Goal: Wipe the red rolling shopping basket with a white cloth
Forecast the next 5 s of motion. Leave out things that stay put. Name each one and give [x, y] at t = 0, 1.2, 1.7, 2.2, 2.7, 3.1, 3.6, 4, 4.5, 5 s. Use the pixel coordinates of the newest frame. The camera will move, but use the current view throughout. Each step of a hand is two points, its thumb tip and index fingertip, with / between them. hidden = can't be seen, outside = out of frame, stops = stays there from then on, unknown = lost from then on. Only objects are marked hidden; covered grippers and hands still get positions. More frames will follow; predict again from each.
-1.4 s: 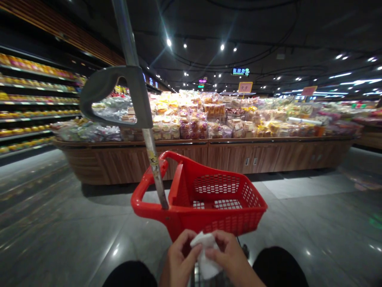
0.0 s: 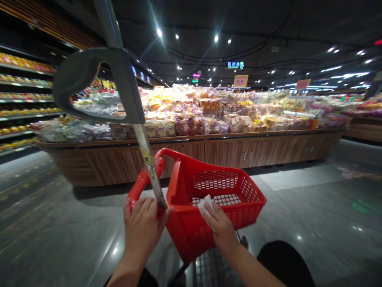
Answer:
white cloth: [207, 206] [195, 205] [187, 206] [186, 205] [213, 205] [197, 203] [207, 189] [199, 198] [193, 200] [190, 203]
left hand: [168, 209]/[161, 207] [165, 202]/[160, 202] [164, 202]/[160, 203] [165, 203]/[160, 202] [162, 202]/[157, 201] stops
right hand: [215, 222]/[199, 209] [198, 214]/[194, 214] [185, 201]/[180, 201] [189, 209]/[179, 202] [217, 208]/[207, 204] [203, 207]/[192, 203] [213, 193]/[207, 191] [201, 210]/[201, 211] [194, 198]/[192, 195] [190, 197]/[190, 201]

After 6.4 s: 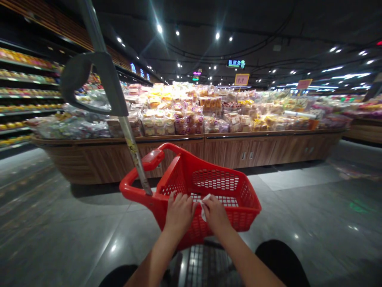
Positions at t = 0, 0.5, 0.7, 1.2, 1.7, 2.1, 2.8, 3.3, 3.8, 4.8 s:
red rolling shopping basket: [200, 198] [197, 197] [195, 197] [192, 200] [188, 199] [186, 199] [186, 197] [184, 197] [183, 196] [179, 199]
white cloth: [204, 206] [208, 209] [225, 217] [227, 224] [223, 223] [218, 222] [232, 225] [227, 226] [228, 224] [228, 208]
left hand: [197, 201]/[194, 202] [188, 202]/[184, 204] [183, 202]/[179, 204] [178, 203]/[174, 205] [175, 201]/[171, 203] [174, 201]/[170, 203] [211, 215]/[208, 216] [208, 215]/[206, 219] [203, 216]/[200, 221] [193, 229]/[187, 227]
right hand: [205, 204]/[201, 206] [208, 207]/[204, 209] [223, 211]/[219, 214] [225, 218]/[221, 219] [223, 218]/[219, 222] [218, 216]/[214, 220] [236, 231]/[230, 227] [230, 228]/[225, 232] [230, 225]/[225, 226] [231, 212]/[226, 211]

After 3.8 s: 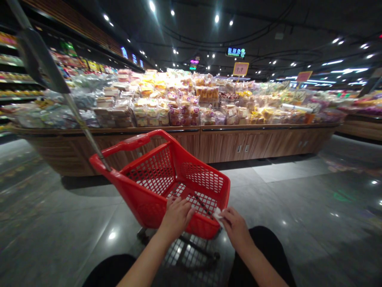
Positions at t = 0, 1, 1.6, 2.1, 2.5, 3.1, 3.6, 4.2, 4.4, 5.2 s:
red rolling shopping basket: [173, 189] [169, 191] [167, 190] [166, 192] [167, 197] [168, 198] [165, 198] [166, 198] stops
white cloth: [218, 215] [220, 200] [217, 202] [219, 204] [216, 211] [221, 202] [214, 207] [209, 214] [208, 206] [208, 206]
left hand: [193, 208]/[190, 213] [183, 221]/[177, 220] [211, 237]/[203, 239] [203, 247]/[196, 247] [198, 253]/[191, 252] [187, 254]/[180, 256] [202, 230]/[199, 230] [195, 235]/[192, 239] [195, 235]/[191, 239] [184, 247]/[178, 252]
right hand: [220, 216]/[216, 217] [222, 204]/[218, 203] [220, 206]/[216, 207] [221, 209]/[218, 212] [218, 217]/[216, 220] [223, 205]/[221, 208] [216, 210]/[214, 211] [212, 215]/[210, 218] [211, 209]/[209, 211] [211, 212]/[205, 208]

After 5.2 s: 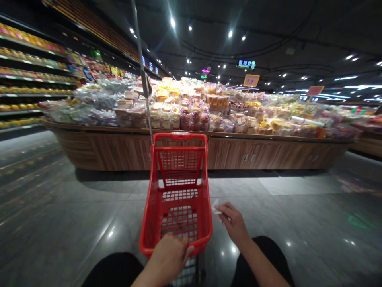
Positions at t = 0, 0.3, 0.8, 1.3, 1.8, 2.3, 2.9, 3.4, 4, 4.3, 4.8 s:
red rolling shopping basket: [178, 199] [180, 198] [185, 195] [187, 195] [187, 195] [185, 193] [184, 193] [182, 197] [180, 201] stops
white cloth: [217, 209] [208, 217] [208, 215] [210, 213] [205, 217] [210, 196] [198, 213] [200, 207] [212, 192] [194, 209] [188, 219]
left hand: [191, 246]/[184, 251] [189, 245]/[180, 249] [188, 240]/[179, 244] [186, 237]/[176, 240] [184, 232]/[174, 238] [190, 222]/[181, 228] [195, 225]/[193, 231] [183, 239]/[180, 245] [177, 244]/[173, 250] stops
right hand: [219, 215]/[214, 211] [212, 223]/[204, 221] [213, 222]/[205, 220] [210, 224]/[204, 221] [207, 226]/[199, 224] [210, 202]/[204, 198] [201, 217]/[194, 215] [203, 213]/[195, 211] [215, 193]/[212, 187] [199, 217]/[191, 215] [193, 227]/[183, 224]

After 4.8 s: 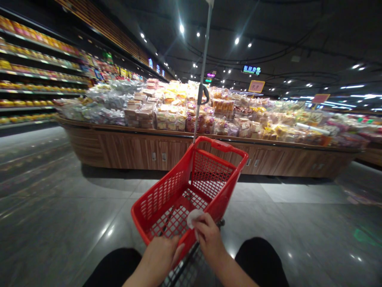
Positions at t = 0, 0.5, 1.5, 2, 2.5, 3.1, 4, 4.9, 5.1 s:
red rolling shopping basket: [186, 201] [185, 201] [183, 200] [184, 202] [185, 203] [186, 202] [177, 201] [171, 199] [171, 199]
white cloth: [195, 218] [196, 211] [230, 178] [215, 193] [216, 193] [227, 186] [228, 184] [244, 178] [223, 187]
left hand: [183, 242]/[177, 248] [178, 243]/[173, 252] [184, 216]/[181, 221] [186, 217]/[183, 222] [187, 217]/[184, 222] [183, 214]/[180, 220] [167, 211]/[166, 214] [209, 193]/[203, 198] [208, 193]/[203, 198]
right hand: [199, 226]/[190, 222] [200, 221]/[192, 218] [235, 188]/[228, 179] [216, 203]/[207, 195] [218, 202]/[210, 194] [229, 195]/[222, 186] [234, 191]/[225, 182] [244, 190]/[236, 179] [231, 197]/[222, 188]

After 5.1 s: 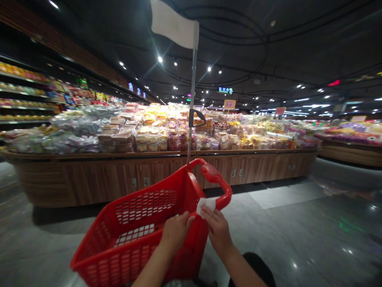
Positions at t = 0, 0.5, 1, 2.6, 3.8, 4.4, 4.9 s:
red rolling shopping basket: [151, 231] [150, 226] [150, 224] [153, 229] [152, 228] [153, 220] [159, 218]
white cloth: [206, 206] [212, 212] [226, 199] [201, 206] [223, 193] [205, 196] [197, 201]
left hand: [192, 216]/[188, 222] [187, 217]/[184, 223] [187, 218]/[183, 223] [187, 218]/[182, 224] [175, 224]/[171, 230] [181, 230]/[182, 220] [199, 223]/[194, 225]
right hand: [214, 215]/[204, 207] [219, 216]/[214, 214] [229, 206]/[226, 202] [204, 205]/[204, 210] [226, 196]/[222, 194] [210, 201]/[201, 198] [204, 204]/[194, 204]

